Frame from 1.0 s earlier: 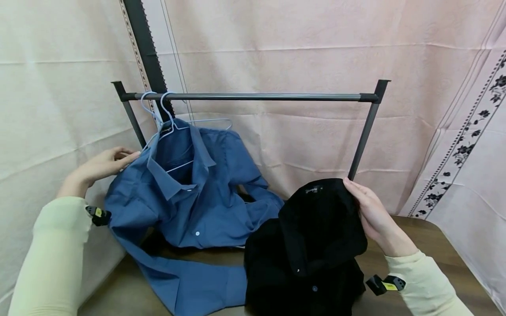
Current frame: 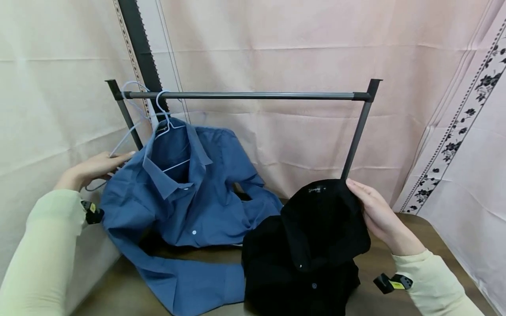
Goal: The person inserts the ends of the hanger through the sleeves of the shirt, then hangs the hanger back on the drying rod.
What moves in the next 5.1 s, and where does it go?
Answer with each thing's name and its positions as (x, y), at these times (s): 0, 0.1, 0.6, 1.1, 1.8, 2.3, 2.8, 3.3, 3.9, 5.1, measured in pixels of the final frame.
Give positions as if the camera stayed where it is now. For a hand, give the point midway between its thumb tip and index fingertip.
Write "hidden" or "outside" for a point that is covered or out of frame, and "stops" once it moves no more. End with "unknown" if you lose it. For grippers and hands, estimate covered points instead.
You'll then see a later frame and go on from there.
light blue wire hanger: (145, 125) (132, 125) (121, 142) (103, 168) (238, 197) (249, 199) (265, 201) (283, 190) (298, 183) (299, 183)
black button-up shirt: (304, 253) (304, 254) (305, 252) (306, 250) (309, 246) (312, 241) (314, 243) (309, 243) (322, 242) (330, 242)
right hand: (339, 186) (338, 186) (342, 190) (341, 184) (343, 177) (345, 177) (342, 175) (325, 177) (309, 180) (370, 169)

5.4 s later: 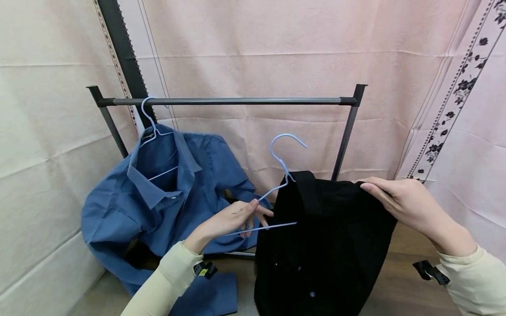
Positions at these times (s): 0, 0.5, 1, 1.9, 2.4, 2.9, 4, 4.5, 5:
light blue wire hanger: (290, 191) (295, 195) (316, 204) (337, 205) (349, 192) (353, 194) (350, 204) (344, 199) (342, 197)
black button-up shirt: (320, 248) (322, 249) (326, 257) (323, 254) (323, 250) (321, 247) (309, 247) stops
left hand: (264, 208) (265, 206) (276, 210) (259, 186) (280, 226) (259, 224) (235, 186) (263, 222) (336, 291)
right hand: (361, 185) (353, 187) (330, 193) (327, 186) (339, 169) (346, 165) (351, 183) (343, 179) (340, 174)

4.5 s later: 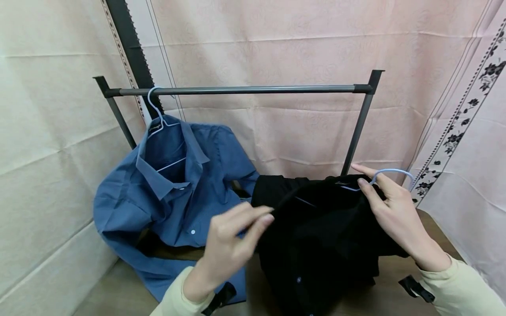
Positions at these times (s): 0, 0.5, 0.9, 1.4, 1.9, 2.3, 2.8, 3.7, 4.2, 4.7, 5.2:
light blue wire hanger: (356, 193) (354, 192) (367, 187) (365, 191) (349, 195) (336, 196) (312, 193) (306, 178) (294, 186) (279, 167) (250, 151)
black button-up shirt: (324, 242) (321, 240) (327, 239) (322, 243) (320, 247) (312, 248) (298, 247) (292, 242) (288, 244) (282, 234) (260, 220)
left hand: (271, 217) (346, 287) (286, 186) (285, 179) (308, 187) (300, 207) (268, 201) (225, 196) (218, 199) (201, 190) (181, 177)
right hand: (356, 173) (352, 167) (377, 165) (371, 169) (347, 173) (330, 177) (334, 187) (377, 199) (366, 198) (374, 196) (329, 222)

